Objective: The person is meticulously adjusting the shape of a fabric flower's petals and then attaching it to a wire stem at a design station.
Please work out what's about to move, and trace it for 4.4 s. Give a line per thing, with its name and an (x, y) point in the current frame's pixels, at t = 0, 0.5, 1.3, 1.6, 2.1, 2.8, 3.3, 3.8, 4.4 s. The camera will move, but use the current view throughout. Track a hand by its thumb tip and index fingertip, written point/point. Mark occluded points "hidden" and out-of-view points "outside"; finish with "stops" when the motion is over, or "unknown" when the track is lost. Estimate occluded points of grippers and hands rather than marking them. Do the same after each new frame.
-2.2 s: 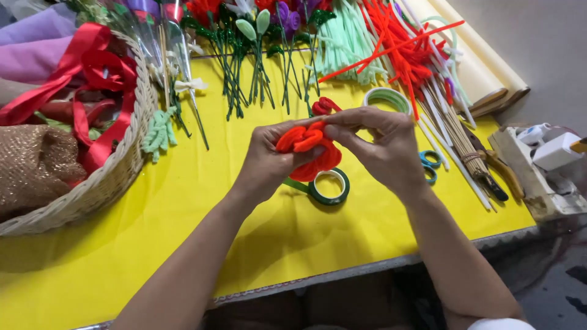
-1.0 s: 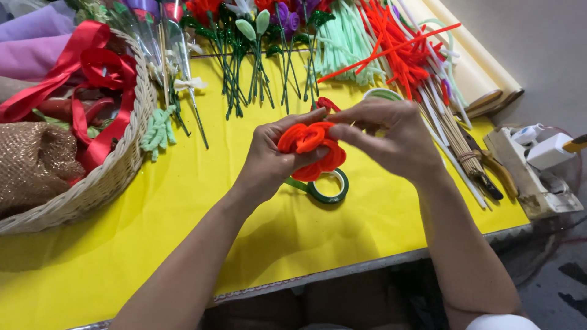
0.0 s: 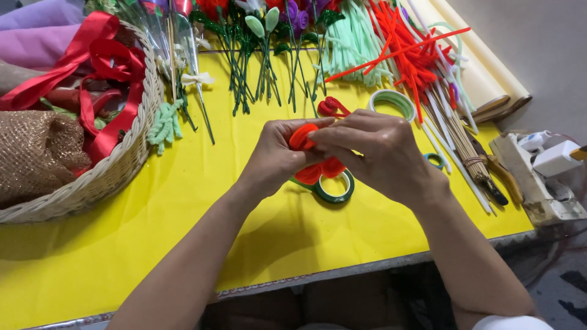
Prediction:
red pipe-cleaner flower with green stem: (312, 151) (326, 141) (319, 138) (315, 135) (310, 137) (310, 136) (300, 120) (313, 126) (311, 128)
left hand: (335, 153)/(338, 127) (326, 134)/(339, 108) (327, 146)/(332, 108) (322, 141)/(332, 109) (314, 146)/(323, 112) (326, 151)/(327, 110) (312, 119)/(302, 78) (319, 133)/(311, 86) (322, 130)/(305, 85)
right hand: (321, 142)/(313, 138) (339, 125)/(330, 104) (326, 140)/(326, 129) (324, 131)/(330, 115) (332, 131)/(323, 135) (326, 130)/(321, 125) (349, 104)/(345, 84) (342, 120)/(339, 109) (342, 117)/(333, 103)

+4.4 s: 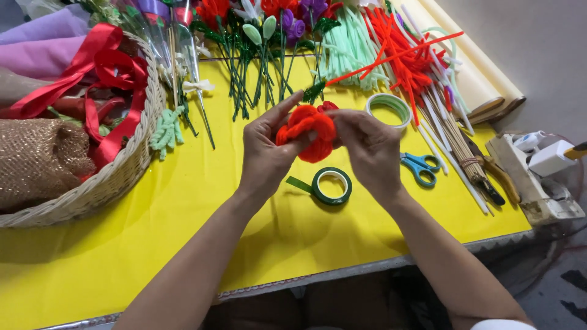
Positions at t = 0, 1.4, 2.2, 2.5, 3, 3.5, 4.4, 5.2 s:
red pipe-cleaner flower with green stem: (308, 132) (308, 122) (296, 129) (313, 130) (311, 137) (319, 145) (314, 137) (324, 144)
left hand: (319, 134)/(301, 91) (264, 102)/(302, 83) (258, 102)/(286, 98) (331, 145)/(315, 89) (320, 138)/(314, 111) (330, 150)/(328, 122) (325, 140)/(319, 108) (321, 135)/(329, 116)
right hand: (338, 121)/(329, 107) (343, 120)/(341, 101) (320, 146)/(321, 125) (336, 137)/(331, 118) (340, 132)/(338, 125) (343, 135)/(345, 129) (348, 126)/(339, 115) (346, 132)/(339, 121)

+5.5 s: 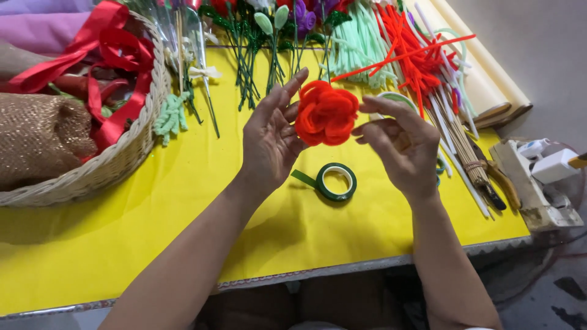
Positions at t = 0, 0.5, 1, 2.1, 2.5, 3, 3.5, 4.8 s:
red pipe-cleaner flower with green stem: (326, 114) (339, 125) (344, 137) (328, 118) (316, 129) (324, 140) (327, 146) (332, 157)
left hand: (277, 88)/(304, 76) (310, 122)/(335, 86) (328, 136)/(337, 119) (297, 110)/(329, 91) (296, 106)/(312, 97) (324, 145)/(337, 102) (322, 158)/(347, 115) (344, 157)/(348, 138)
right hand: (363, 128)/(366, 96) (365, 118)/(370, 90) (387, 105)/(373, 80) (362, 119)/(358, 107) (341, 134)/(350, 117) (343, 132)/(337, 119) (346, 133)/(330, 142) (348, 162)/(338, 151)

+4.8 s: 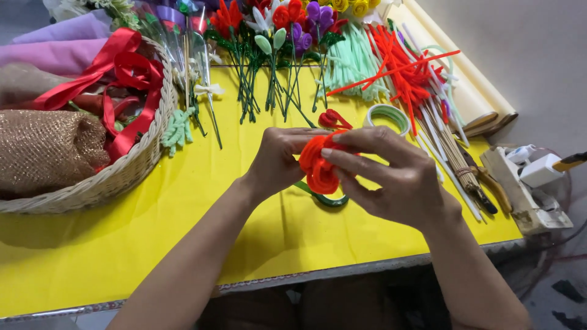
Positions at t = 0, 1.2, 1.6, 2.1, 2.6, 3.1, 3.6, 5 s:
red pipe-cleaner flower with green stem: (323, 161) (310, 114) (314, 121) (310, 114) (314, 116) (308, 113) (314, 119) (307, 120)
left hand: (336, 162)/(338, 145) (308, 114)/(302, 133) (321, 117)/(312, 137) (313, 110)/(298, 137) (319, 116)/(308, 139) (311, 107)/(306, 117) (319, 120)/(317, 104) (314, 124)/(308, 104)
right hand: (337, 165)/(326, 154) (358, 97)/(357, 86) (327, 126)/(334, 105) (331, 134)/(335, 115) (316, 140)/(311, 131) (326, 141)/(325, 128) (326, 137)/(324, 127) (315, 142)/(322, 132)

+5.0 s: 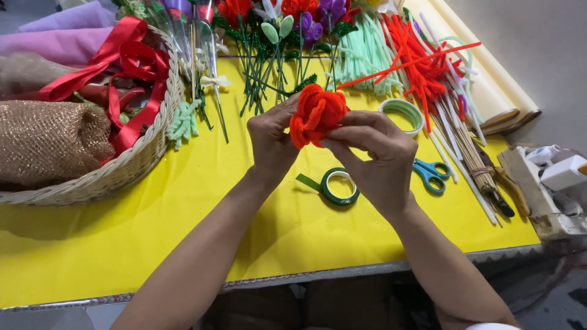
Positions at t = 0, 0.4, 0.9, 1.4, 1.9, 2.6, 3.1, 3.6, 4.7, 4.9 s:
red pipe-cleaner flower with green stem: (317, 116) (316, 122) (328, 159) (327, 130) (330, 138) (327, 134) (329, 141) (330, 144) (327, 137) (328, 135)
left hand: (324, 120)/(319, 98) (319, 124)/(318, 116) (332, 161)/(342, 144) (323, 140)/(323, 148) (320, 148)/(330, 146) (318, 146)/(329, 141) (322, 151)/(336, 143) (323, 152)/(335, 142) (326, 130)/(334, 84) (326, 123)/(340, 95)
right hand: (325, 139)/(332, 128) (367, 115)/(368, 102) (345, 136)/(339, 125) (363, 108)/(355, 94) (347, 120)/(349, 110) (355, 121)/(356, 88) (349, 122)/(347, 114) (349, 121)/(363, 80) (348, 119)/(346, 106) (350, 120)/(347, 108)

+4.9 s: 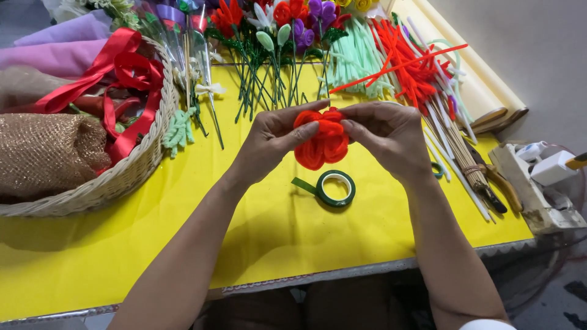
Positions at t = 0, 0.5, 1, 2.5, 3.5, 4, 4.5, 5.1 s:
red pipe-cleaner flower with green stem: (321, 138) (323, 140) (328, 154) (328, 150) (326, 131) (327, 142) (322, 129) (322, 137)
left hand: (318, 126)/(331, 99) (327, 143)/(331, 116) (331, 151)/(338, 127) (320, 127)/(327, 121) (322, 135)/(321, 96) (325, 148)/(330, 114) (319, 135)/(313, 97) (328, 142)/(324, 115)
right hand: (342, 123)/(339, 111) (347, 124)/(345, 114) (338, 124)/(326, 126) (340, 125)/(330, 116) (346, 123)/(345, 97) (344, 127)/(339, 113) (355, 110)/(344, 91) (349, 121)/(342, 116)

